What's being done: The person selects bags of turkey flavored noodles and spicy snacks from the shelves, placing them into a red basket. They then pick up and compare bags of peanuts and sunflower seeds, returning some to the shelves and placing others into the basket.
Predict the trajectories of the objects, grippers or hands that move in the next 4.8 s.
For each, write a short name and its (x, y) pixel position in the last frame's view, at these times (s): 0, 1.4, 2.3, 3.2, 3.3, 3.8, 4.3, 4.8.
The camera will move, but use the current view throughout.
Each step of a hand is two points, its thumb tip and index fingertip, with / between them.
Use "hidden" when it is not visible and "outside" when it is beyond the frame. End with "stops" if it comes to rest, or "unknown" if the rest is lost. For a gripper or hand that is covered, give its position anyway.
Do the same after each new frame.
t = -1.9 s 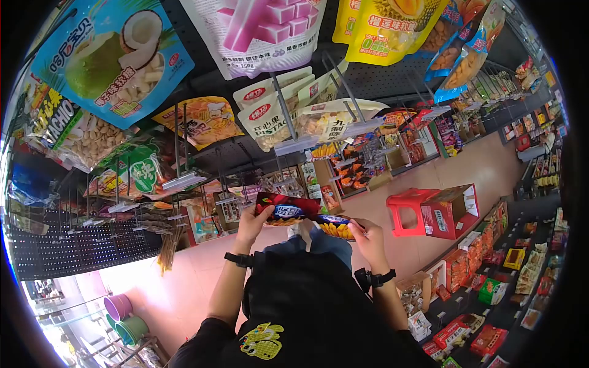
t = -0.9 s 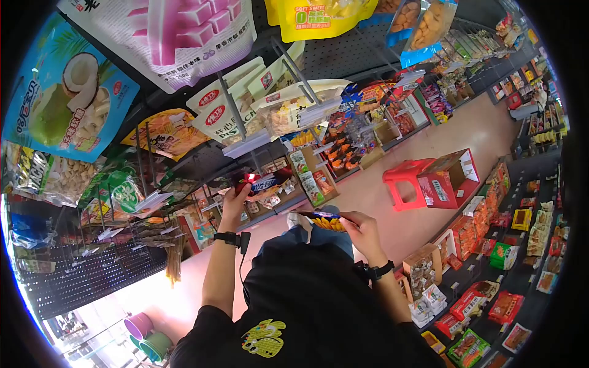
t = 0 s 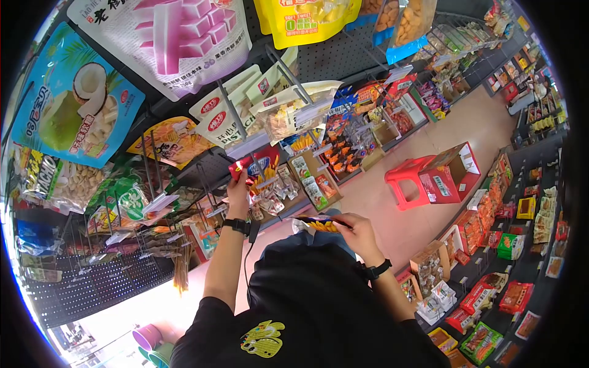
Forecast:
dark red fries snack bag: (260, 168) (262, 152) (262, 152) (262, 152) (262, 152) hidden hidden hidden
dark red fries snack bag: (319, 224) (300, 219) (268, 188) (265, 184) (264, 181) (258, 161) stops
left hand: (245, 170)/(248, 173) (270, 212)/(275, 209) (250, 188)/(249, 192) (246, 182)/(247, 183) (244, 179)/(245, 181) (240, 166)/(236, 167) (301, 250)/(301, 252) (342, 205)/(341, 208)
right hand: (338, 225)/(335, 217) (327, 221)/(325, 222) (340, 224)/(339, 220) (350, 227)/(350, 223) (361, 230)/(362, 226) (388, 280)/(385, 282) (407, 271)/(403, 273) (422, 252)/(418, 253)

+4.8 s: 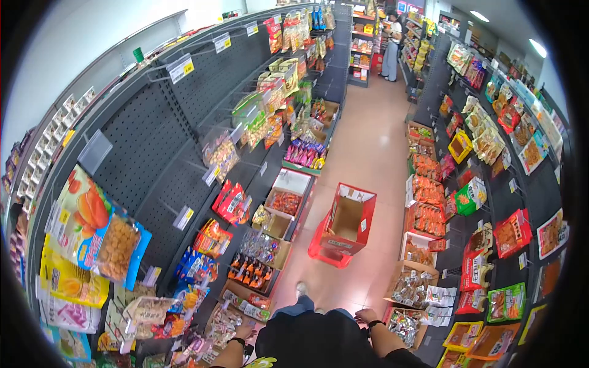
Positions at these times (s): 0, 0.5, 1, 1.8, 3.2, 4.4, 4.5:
left hand: (253, 325)/(255, 327) (266, 281)/(266, 285) (265, 300)/(266, 302) (290, 254)/(289, 259) (314, 216)/(313, 219) (313, 204)/(313, 207) (314, 198)/(313, 201)
right hand: (356, 313)/(354, 316) (368, 301)/(367, 303) (365, 298)/(364, 299) (381, 258)/(380, 261) (396, 218)/(394, 221) (393, 191)/(394, 194) (394, 192)/(394, 194)

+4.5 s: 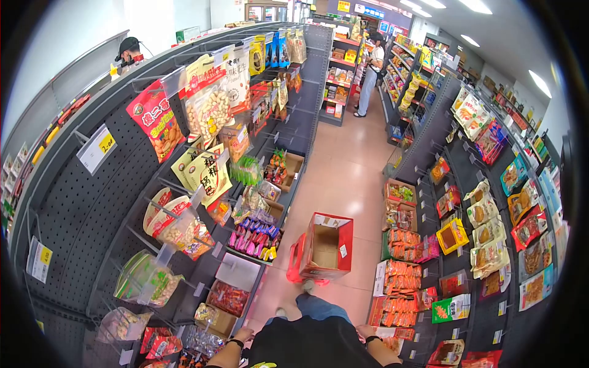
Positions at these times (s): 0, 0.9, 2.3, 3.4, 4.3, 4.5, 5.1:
left hand: (254, 332)/(254, 333) (265, 318)/(265, 322) (279, 280)/(279, 284) (277, 291)/(277, 292) (279, 260)/(280, 264) (277, 233)/(276, 237) (209, 116)/(187, 114)
right hand: (356, 329)/(355, 333) (363, 313)/(362, 316) (365, 278)/(367, 280) (342, 229)/(343, 231) (351, 219)/(350, 221) (351, 216)/(350, 218) (330, 180)/(330, 183)

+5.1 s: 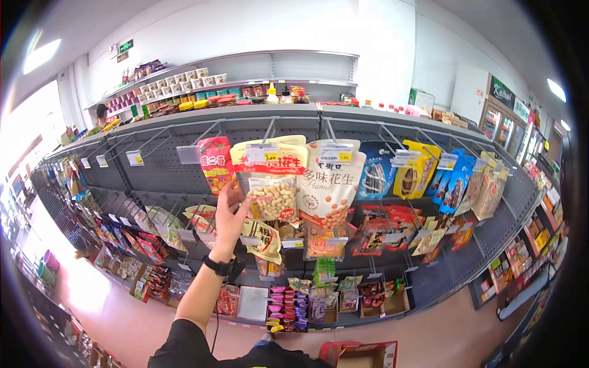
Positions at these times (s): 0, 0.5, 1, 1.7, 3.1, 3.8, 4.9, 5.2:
clear peanut bag with red and cream top: (270, 183) (271, 185) (293, 232) (326, 306) (320, 324) (336, 296) (391, 360) (383, 363)
clear peanut bag with red and cream top: (287, 142) (287, 142) (287, 142) (287, 142) (271, 227) (328, 325) (384, 360) (381, 361)
left hand: (248, 200)/(233, 183) (251, 199)/(252, 199) (261, 236)/(263, 238) (243, 194)/(234, 176) (241, 214)/(241, 219) (319, 317)/(322, 301) (377, 343)/(381, 339) (314, 330)/(314, 330)
right hand: (361, 355)/(361, 357) (367, 340)/(369, 339) (333, 295)/(340, 285) (314, 327)/(322, 309) (310, 342)/(317, 326) (318, 345)/(330, 329) outside (378, 367)/(378, 367)

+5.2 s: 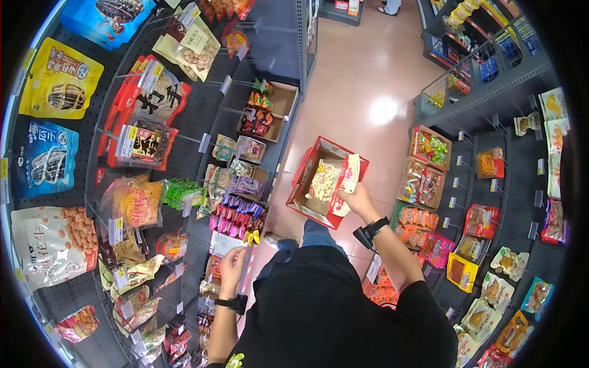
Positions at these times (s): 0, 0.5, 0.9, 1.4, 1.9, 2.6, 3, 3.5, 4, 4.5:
clear peanut bag with red and cream top: (335, 184) (325, 198) hidden hidden hidden hidden hidden hidden hidden hidden
clear peanut bag with red and cream top: (331, 182) (322, 196) (314, 202) hidden hidden hidden hidden hidden hidden hidden
white Laojiekou peanut pouch: (54, 245) (54, 245) (54, 245) (54, 245) (55, 246) (65, 273) (129, 323) (144, 333) (148, 328) (168, 300)
white Laojiekou peanut pouch: hidden hidden hidden hidden hidden hidden hidden (53, 315) (76, 339) (181, 284)
left hand: (245, 252)/(246, 249) (248, 305)/(250, 305) (227, 289)/(229, 287) (109, 306)/(91, 300) (97, 291)/(78, 280) (102, 321)/(83, 295) (157, 347)/(142, 324) (167, 353)/(155, 334) (169, 349)/(158, 330) (185, 329)/(172, 306)
right hand: (337, 191)/(340, 187) (325, 206)/(329, 207) (319, 206)/(328, 199) (211, 206)/(208, 198) (70, 261)/(58, 230) (65, 280)/(57, 257) (42, 239)/(38, 208) (40, 257)/(38, 245) (72, 281)/(68, 269) (243, 213)/(232, 192)

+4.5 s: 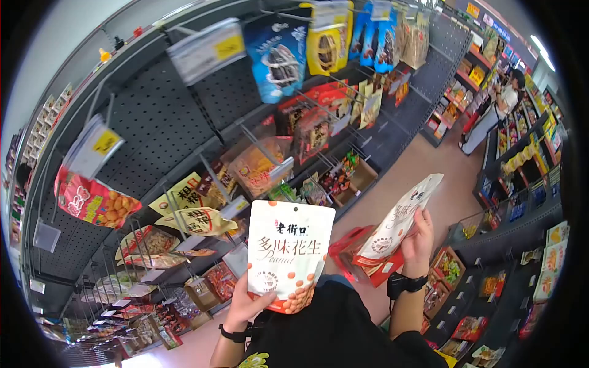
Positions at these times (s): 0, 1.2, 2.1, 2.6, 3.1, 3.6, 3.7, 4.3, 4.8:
white Laojiekou peanut pouch: (288, 257) (347, 227) (363, 240) (396, 244) (401, 249) (396, 265) (396, 265) (393, 254) (387, 252)
white Laojiekou peanut pouch: (399, 224) (381, 234) (368, 241) (399, 249) (401, 244) (395, 262) (395, 263) (394, 251) (388, 249)
left hand: (275, 294)/(266, 268) (352, 254)/(345, 243) (360, 264)/(348, 242) (375, 269)/(380, 244) (379, 262)/(390, 239) (369, 272)/(389, 256) (369, 271)/(389, 255) (327, 261)/(328, 250) (269, 305)/(267, 302)
right hand: (420, 210)/(415, 199) (391, 230)/(384, 227) (396, 228)/(402, 216) (412, 240)/(413, 221) (427, 241)/(417, 249) (404, 268)/(395, 263) (403, 269)/(394, 262) (396, 254)/(393, 248) (391, 250)/(388, 246)

